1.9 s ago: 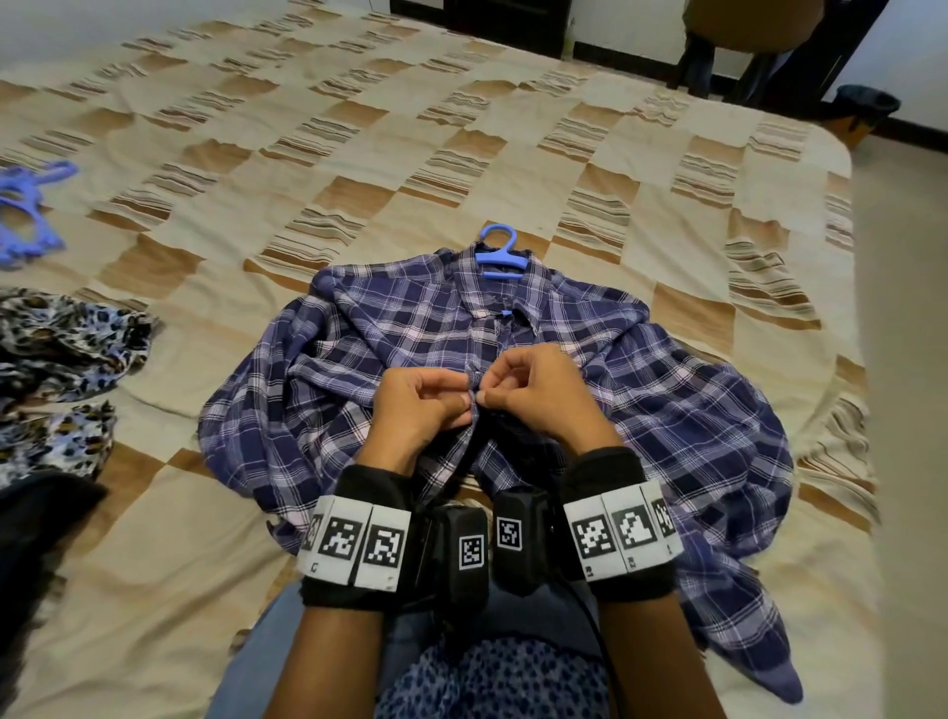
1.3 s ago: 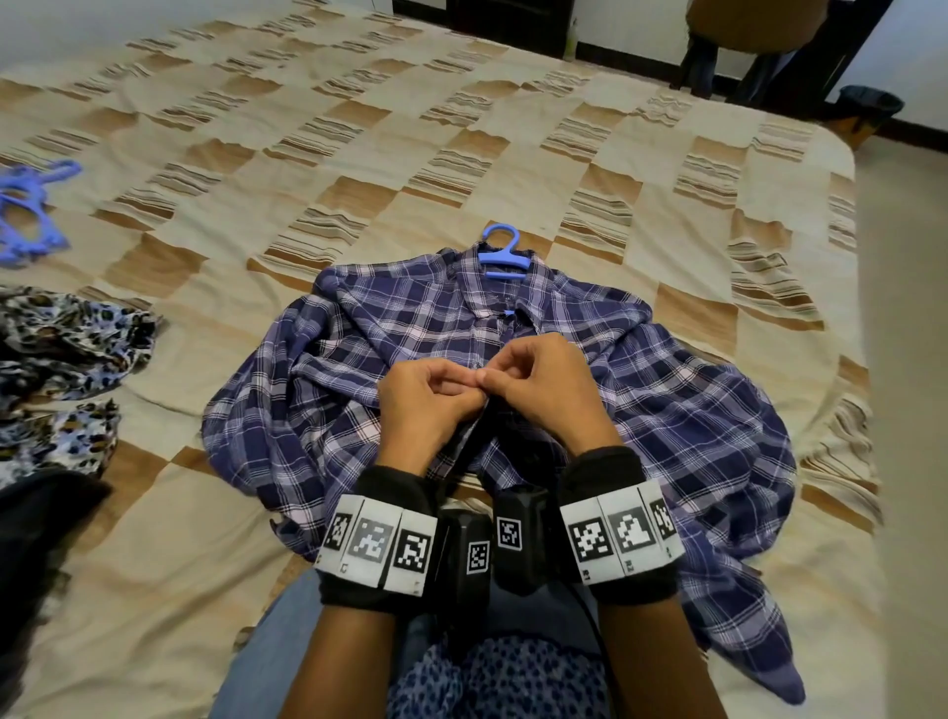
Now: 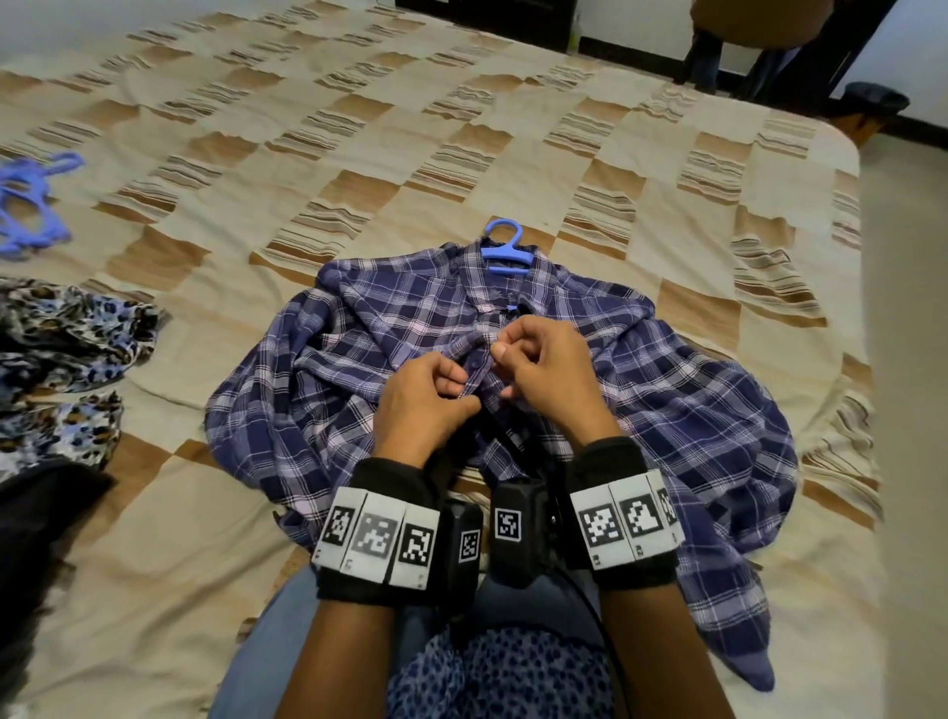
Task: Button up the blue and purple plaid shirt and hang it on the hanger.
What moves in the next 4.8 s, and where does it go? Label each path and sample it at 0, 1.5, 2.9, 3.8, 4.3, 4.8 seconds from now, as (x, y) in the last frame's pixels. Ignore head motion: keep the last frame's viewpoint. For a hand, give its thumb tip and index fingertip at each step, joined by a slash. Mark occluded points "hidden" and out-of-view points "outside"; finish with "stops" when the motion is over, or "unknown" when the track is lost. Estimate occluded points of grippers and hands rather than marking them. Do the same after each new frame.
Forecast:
blue and purple plaid shirt: (496, 408) (462, 321) (541, 371) (525, 390) (528, 394) (487, 383)
left hand: (473, 397)/(464, 382) (261, 112)/(250, 100) (503, 346)/(490, 367) (483, 389)/(483, 409) (512, 432)/(527, 445) (451, 403)/(457, 414)
right hand: (494, 342)/(497, 351) (563, 204)/(532, 204) (691, 331)/(680, 329) (595, 347)/(594, 341) (596, 383)/(572, 378) (508, 391)/(495, 384)

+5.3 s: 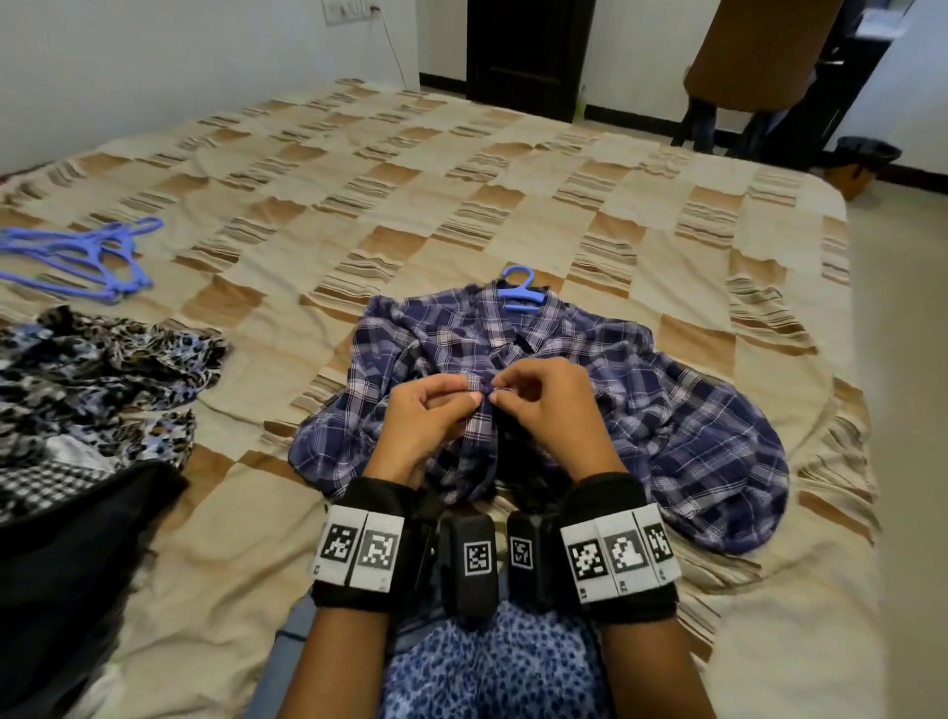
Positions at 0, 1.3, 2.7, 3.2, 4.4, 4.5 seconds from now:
blue and purple plaid shirt: (489, 393) (488, 407) (489, 420) (489, 422) (507, 407) (515, 407)
left hand: (477, 396)/(473, 385) (480, 402)/(472, 386) (481, 404)/(474, 400) (478, 394)/(478, 393) (492, 413)/(494, 434) (491, 403)/(489, 434)
right hand: (491, 394)/(493, 391) (484, 391)/(482, 391) (473, 389)/(475, 398) (497, 390)/(490, 371) (517, 375)/(523, 368) (530, 365)/(538, 363)

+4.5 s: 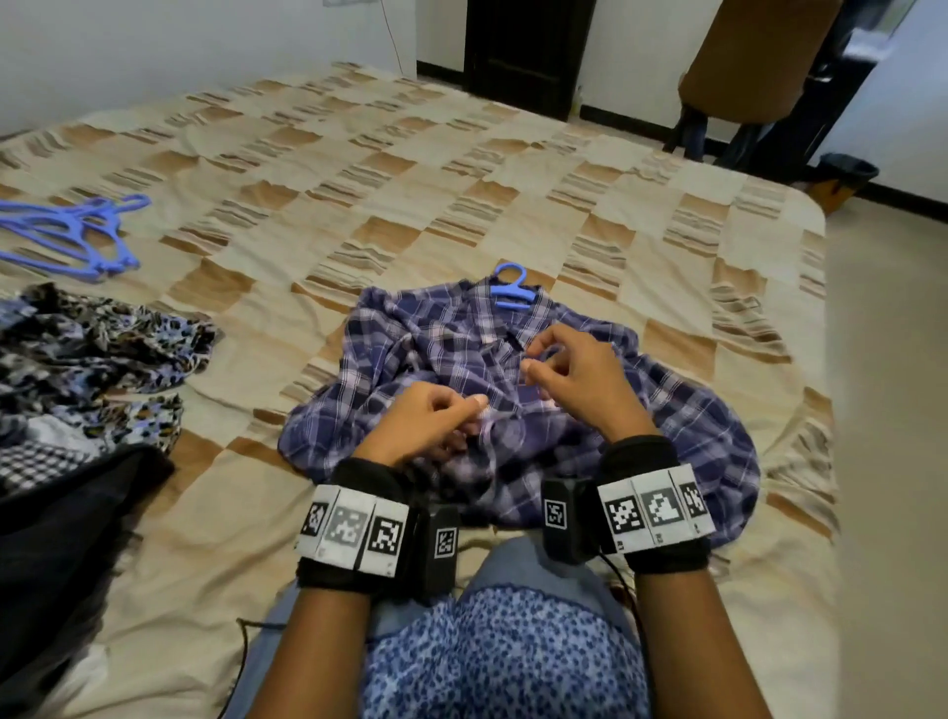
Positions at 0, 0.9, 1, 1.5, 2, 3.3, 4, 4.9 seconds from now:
blue and purple plaid shirt: (507, 400) (502, 404) (511, 359) outside (556, 75) (489, 350) (490, 356) (483, 351)
blue plastic hanger: (512, 291) (506, 227) (513, 155) hidden outside (519, 232) stops
left hand: (484, 396)/(480, 426) (411, 286)/(395, 266) (397, 223)/(387, 223) unknown
right hand: (523, 361)/(530, 359) (547, 263)/(545, 251) (565, 195)/(564, 176) outside outside (515, 394)/(525, 401) (496, 421)/(509, 425) (488, 424)/(491, 431)

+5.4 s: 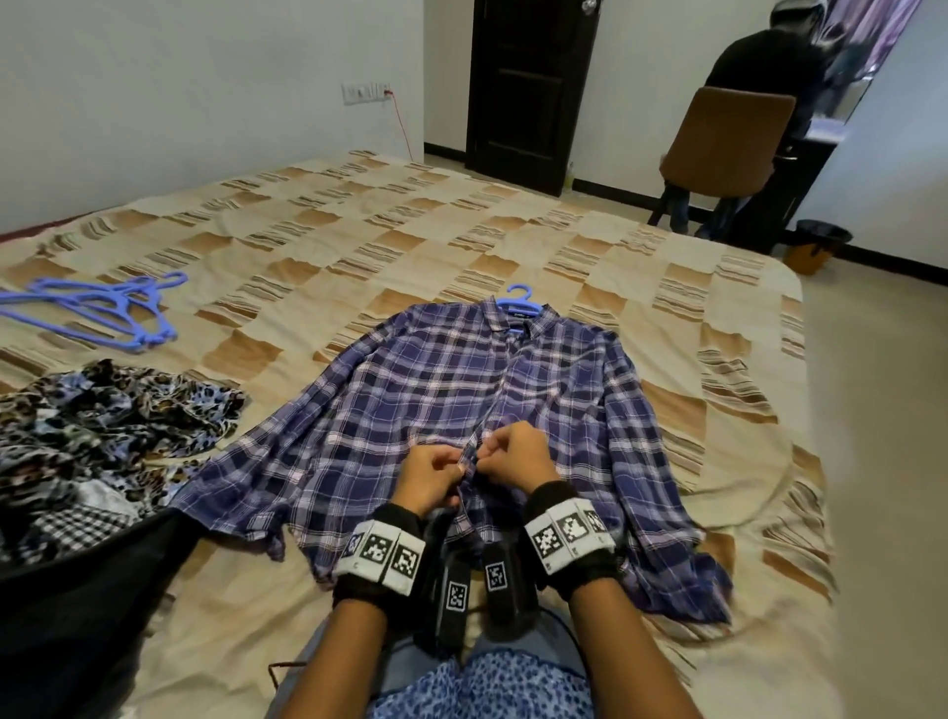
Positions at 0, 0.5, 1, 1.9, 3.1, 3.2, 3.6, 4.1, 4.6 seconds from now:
left hand: (460, 468)/(469, 462) (470, 457)/(465, 461) (466, 468)/(464, 459) (446, 463)/(463, 458) (459, 449)/(465, 456) (460, 448)/(464, 455) (465, 467)/(462, 473) (433, 474)/(438, 463) (440, 492)/(456, 483)
right hand: (483, 466)/(480, 465) (474, 468)/(471, 462) (473, 466)/(472, 459) (471, 460)/(468, 450) (472, 453)/(486, 436) (472, 450)/(488, 434) (469, 454)/(475, 439) (481, 481)/(490, 473) (484, 519)/(485, 505)

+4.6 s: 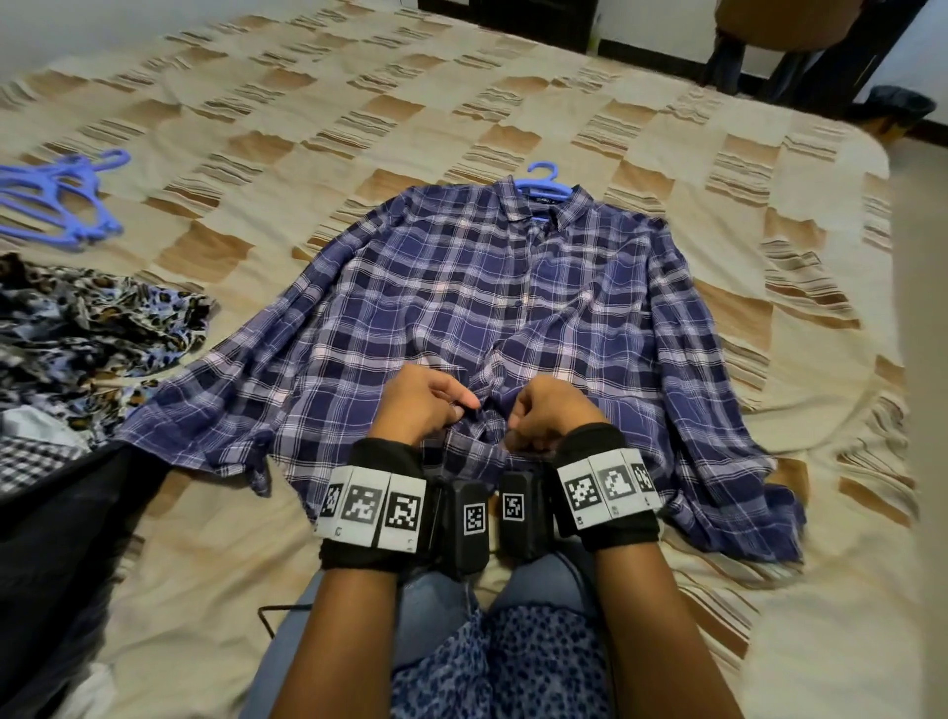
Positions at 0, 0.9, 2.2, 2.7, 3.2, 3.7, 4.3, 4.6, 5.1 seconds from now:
left hand: (455, 416)/(475, 406) (486, 351)/(476, 404) (475, 405)/(475, 366) (475, 366)/(474, 360) (477, 381)/(465, 354) (474, 363)/(481, 344) (480, 382)/(481, 344) stops
right hand: (509, 447)/(510, 431) (484, 347)/(486, 369) (503, 395)/(502, 387) (496, 378)/(490, 376) (501, 366)/(494, 363) (503, 371)/(495, 364) (489, 370)/(487, 365) stops

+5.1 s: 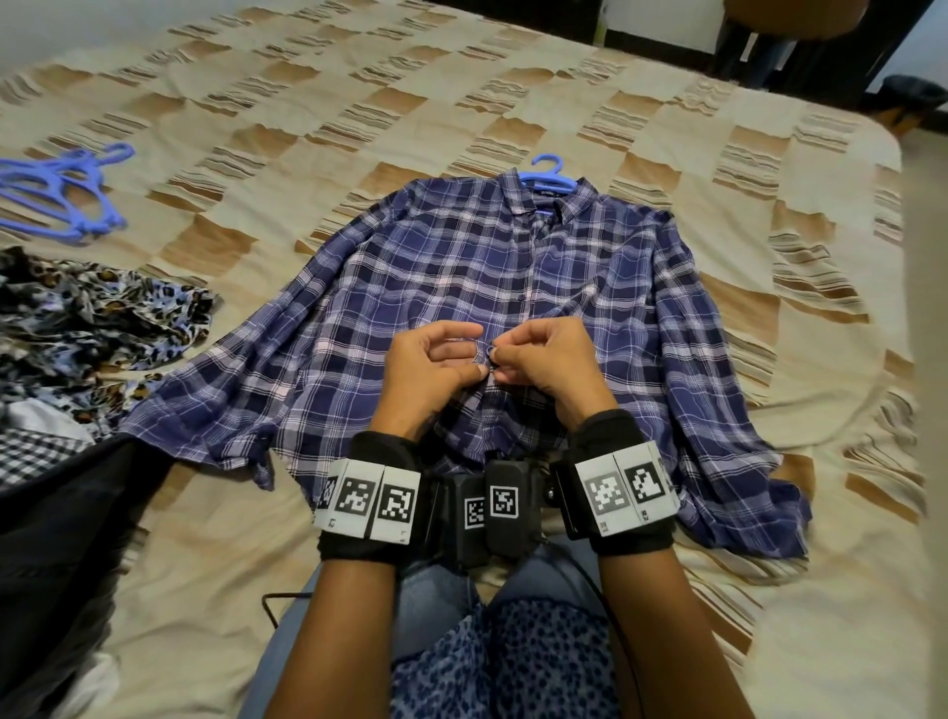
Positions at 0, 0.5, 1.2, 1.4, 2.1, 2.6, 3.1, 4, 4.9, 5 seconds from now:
blue and purple plaid shirt: (501, 314) (501, 316) (501, 307) (496, 311) (502, 313) (517, 326) (512, 306) outside outside outside
blue plastic hanger: (547, 176) (547, 176) (547, 176) (547, 176) (547, 176) (547, 176) (547, 176) outside outside outside
left hand: (487, 370)/(483, 333) (483, 363)/(476, 342) (493, 366)/(470, 342) (492, 348)/(476, 339) (475, 366)/(470, 354) (443, 264)/(437, 261) (419, 257)/(406, 235) outside outside outside
right hand: (494, 360)/(493, 355) (494, 361)/(491, 356) (480, 346)/(485, 343) (494, 345)/(494, 335) (489, 352)/(496, 344) (598, 233)/(604, 230) (575, 204)/(589, 210) outside outside outside

